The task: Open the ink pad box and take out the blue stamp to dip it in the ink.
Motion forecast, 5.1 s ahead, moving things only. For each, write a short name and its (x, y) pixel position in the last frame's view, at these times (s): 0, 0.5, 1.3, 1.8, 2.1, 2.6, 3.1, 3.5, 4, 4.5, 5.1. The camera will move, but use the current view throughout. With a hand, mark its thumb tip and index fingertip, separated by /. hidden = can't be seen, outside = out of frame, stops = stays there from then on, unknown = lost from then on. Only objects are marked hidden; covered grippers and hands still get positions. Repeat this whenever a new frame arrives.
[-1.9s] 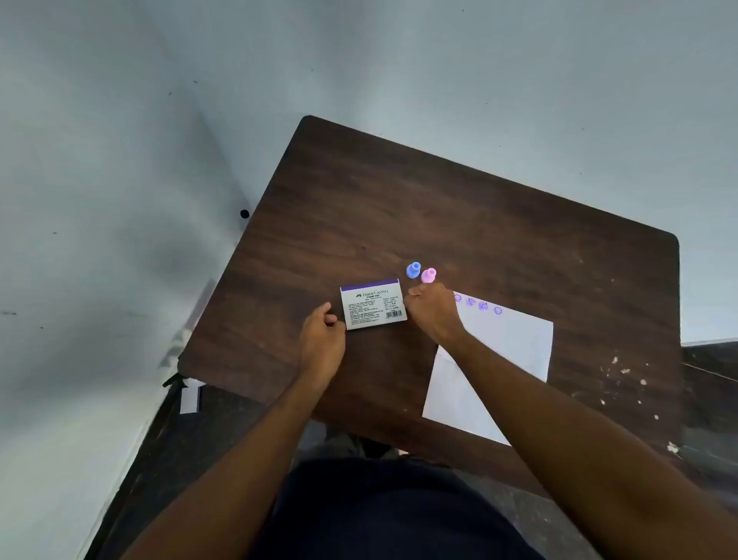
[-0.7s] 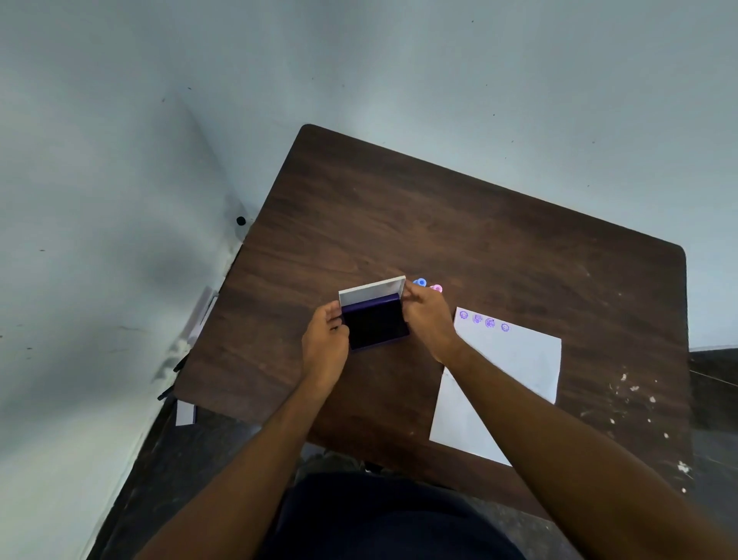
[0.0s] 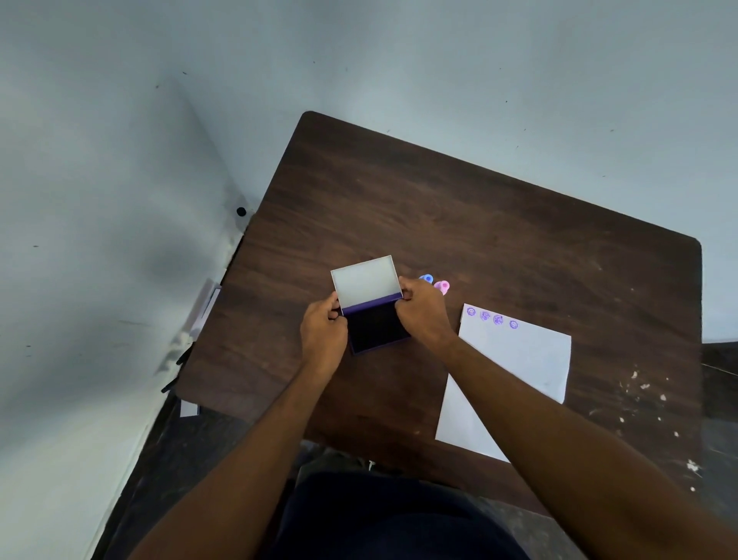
blue stamp: (427, 279) (427, 279) (427, 279) (426, 282) (431, 275) (428, 287) (430, 288) (424, 289) (409, 292) (407, 298) (401, 304)
blue stamp cap: hidden hidden hidden hidden hidden (421, 288) (422, 288) (413, 289) (340, 309) (335, 324) (334, 321)
left hand: (335, 315)/(333, 290) (337, 322)/(337, 292) (388, 289)/(391, 281) (399, 286)/(399, 279) (394, 283)/(399, 273) (416, 288)/(415, 284) (425, 293)/(421, 285) (414, 297)/(413, 285) (344, 317)/(338, 296) (332, 334)/(330, 313) (395, 316)/(382, 288)
right hand: (399, 298)/(397, 285) (395, 299)/(392, 288) (425, 281)/(433, 282) (424, 281)/(428, 273) (436, 268)/(435, 267) (433, 284)/(432, 277) (425, 284)/(426, 280) (429, 285)/(423, 281) (415, 291)/(396, 287) (412, 296)/(391, 290) (404, 301)/(385, 297)

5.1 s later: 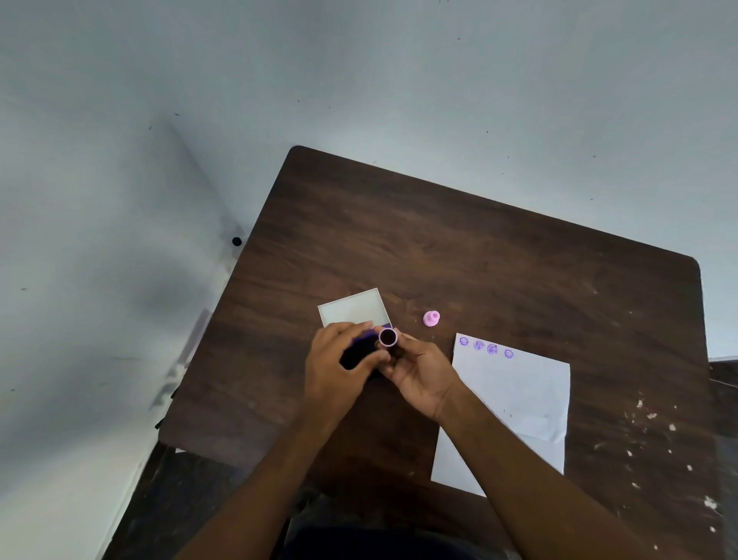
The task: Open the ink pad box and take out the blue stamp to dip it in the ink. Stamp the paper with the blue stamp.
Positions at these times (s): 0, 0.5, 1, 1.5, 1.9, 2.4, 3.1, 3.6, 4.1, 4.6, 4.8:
blue stamp: (389, 338) (387, 344) (384, 341) (381, 347) (371, 351) (366, 355) (364, 356) (399, 352) (417, 345) (480, 355) (521, 368)
left hand: (381, 352)/(367, 323) (393, 354)/(380, 334) (391, 350)/(376, 330) (375, 383)/(342, 336) (373, 379)/(345, 336) (368, 380)/(344, 337) (367, 380)/(344, 337) (392, 378)/(364, 329) (407, 375)/(382, 331) (461, 378)/(447, 336) (489, 381)/(481, 348)
right hand: (392, 335)/(373, 331) (392, 340)/(372, 334) (391, 344)/(374, 336) (381, 347)/(380, 342) (366, 369)/(367, 344) (362, 373)/(360, 344) (363, 375)/(362, 344) (398, 348)/(394, 349) (423, 348)/(407, 342) (486, 360)/(473, 353) (526, 369)/(516, 366)

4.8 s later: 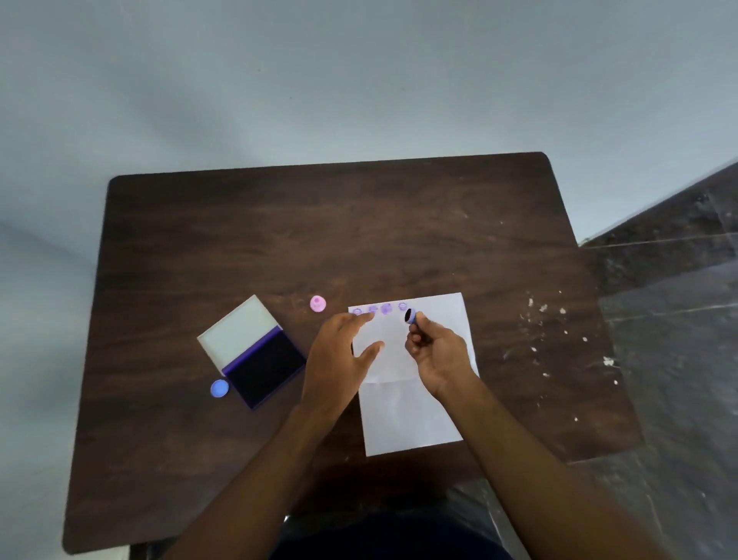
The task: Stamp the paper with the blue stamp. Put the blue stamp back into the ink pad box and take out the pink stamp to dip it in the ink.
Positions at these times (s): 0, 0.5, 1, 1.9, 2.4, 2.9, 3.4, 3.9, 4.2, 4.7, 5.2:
blue stamp: (412, 318) (423, 305) (424, 304) (420, 304) (420, 304) (431, 304) (435, 315) (420, 310) (373, 319) (288, 341) (251, 356)
left hand: (383, 343)/(368, 314) (414, 311)/(397, 296) (411, 312)/(398, 299) (410, 312)/(400, 300) (409, 313)/(397, 300) (412, 313)/(401, 299) (413, 311)/(398, 291) (390, 306)/(380, 298) (308, 331)/(308, 326) (227, 369)/(229, 358) (220, 397)/(202, 379)
right hand: (416, 317)/(407, 317) (415, 307)/(424, 305) (414, 305)/(424, 302) (409, 306)/(423, 306) (408, 305)/(422, 306) (421, 303)/(432, 307) (431, 313)/(438, 310) (431, 310)/(422, 307) (381, 318)/(369, 315) (295, 344)/(281, 340) (258, 358)/(243, 357)

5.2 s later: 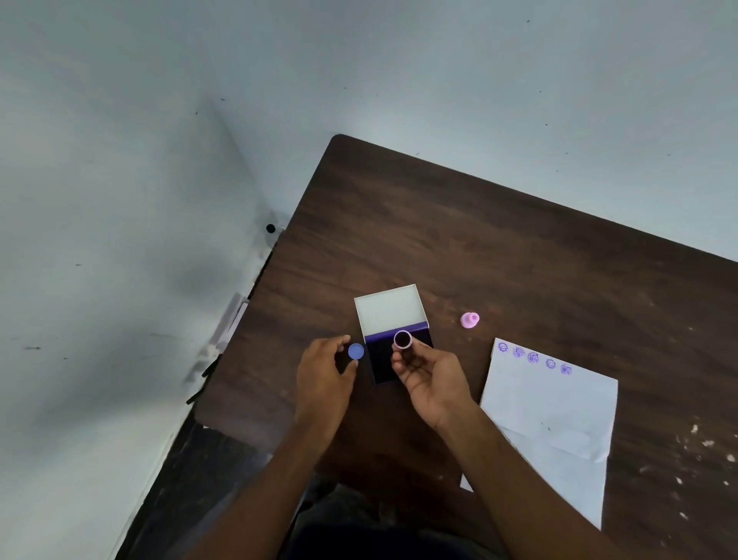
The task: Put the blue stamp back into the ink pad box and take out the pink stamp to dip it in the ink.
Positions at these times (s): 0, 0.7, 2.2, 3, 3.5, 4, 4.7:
blue stamp: (402, 341) (395, 342) (426, 328) (453, 307) stops
blue stamp cap: (355, 351) (363, 348) (416, 327) hidden hidden hidden hidden
pink stamp: (469, 320) (469, 320) (469, 320) (469, 320) (469, 319) (469, 326) (466, 338)
left hand: (356, 361)/(347, 338) (370, 358)/(364, 338) (417, 346)/(397, 307) (448, 328)/(431, 300) (449, 335)/(434, 307) (462, 322)/(454, 309) (464, 341)/(464, 324)
right hand: (409, 346)/(399, 339) (403, 343)/(392, 338) (437, 326)/(428, 323) (451, 305)/(456, 300) (467, 317)/(470, 314) (466, 323)/(468, 316) (467, 334)/(457, 326)

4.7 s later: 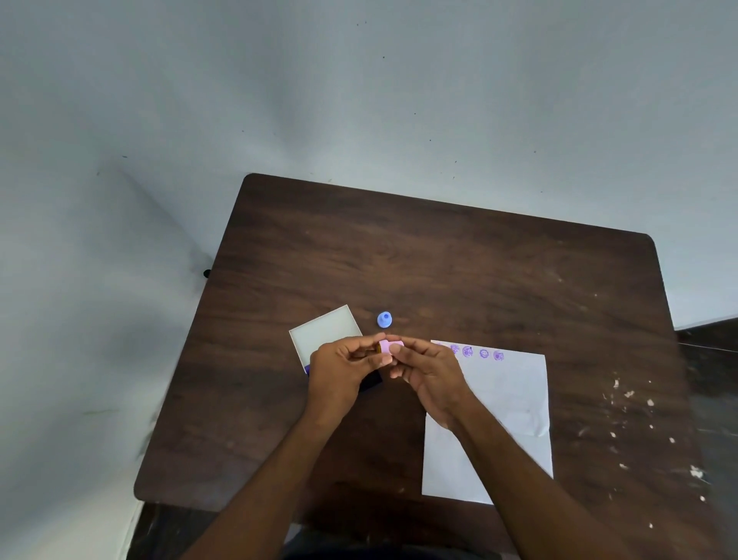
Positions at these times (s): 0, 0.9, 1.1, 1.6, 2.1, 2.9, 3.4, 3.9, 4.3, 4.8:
pink stamp: (394, 348) (361, 354) (349, 357) (354, 357) (353, 365) (345, 374) (336, 374) (338, 374) (336, 373) (344, 365)
pink stamp cap: (384, 348) (315, 372) (300, 387) stops
left hand: (391, 352)/(388, 335) (321, 385)/(311, 363) (306, 396)/(300, 378) (315, 385)/(305, 366) (361, 374)/(345, 353) (351, 399)/(320, 356) (344, 395)/(320, 356) (345, 392)/(319, 356) (345, 395)/(319, 356) (351, 395)/(320, 354)
right hand: (393, 345)/(385, 338) (367, 355)/(351, 346) (358, 358)/(340, 349) (363, 358)/(345, 348) (364, 364)/(342, 354) (343, 374)/(347, 366) (338, 378)/(339, 363) (338, 385)/(338, 363) (339, 384)/(336, 366) (345, 364)/(347, 356)

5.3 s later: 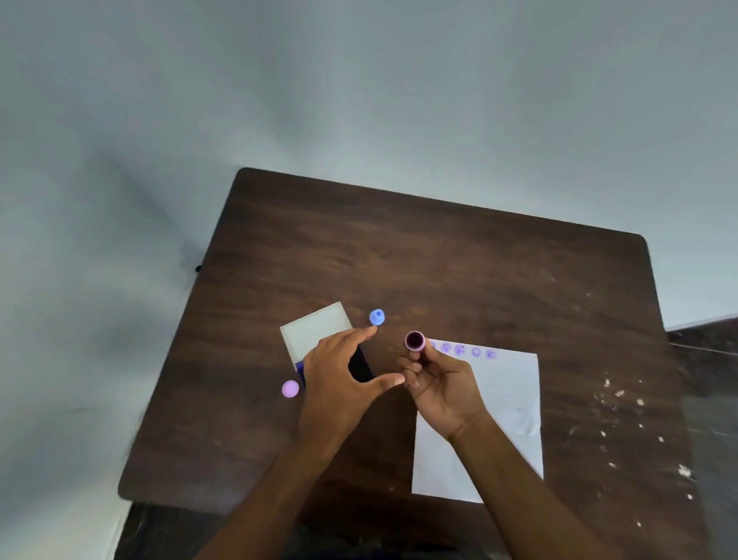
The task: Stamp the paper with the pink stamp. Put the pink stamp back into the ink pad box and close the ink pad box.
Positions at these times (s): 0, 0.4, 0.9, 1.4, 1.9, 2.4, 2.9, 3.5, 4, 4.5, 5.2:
pink stamp: (415, 342) (455, 345) (501, 364) (516, 357) (513, 357) (508, 356) (508, 356) (509, 355) (540, 359) (521, 356) (449, 348)
left hand: (405, 370)/(371, 328) (455, 373)/(426, 323) (479, 381)/(458, 345) (497, 369)/(490, 344) (498, 368)/(488, 349) (499, 365)/(489, 348) (500, 362)/(488, 347) (500, 365)/(489, 350) (493, 376)/(492, 352) (497, 364)/(489, 345) (418, 361)/(401, 341)
right hand: (419, 345)/(405, 340) (454, 348)/(447, 345) (507, 363)/(493, 361) (512, 355)/(514, 360) (507, 356)/(513, 360) (503, 355)/(508, 358) (497, 353)/(510, 361) (497, 353)/(510, 360) (535, 357)/(539, 364) (521, 358)/(523, 352) (456, 350)/(450, 344)

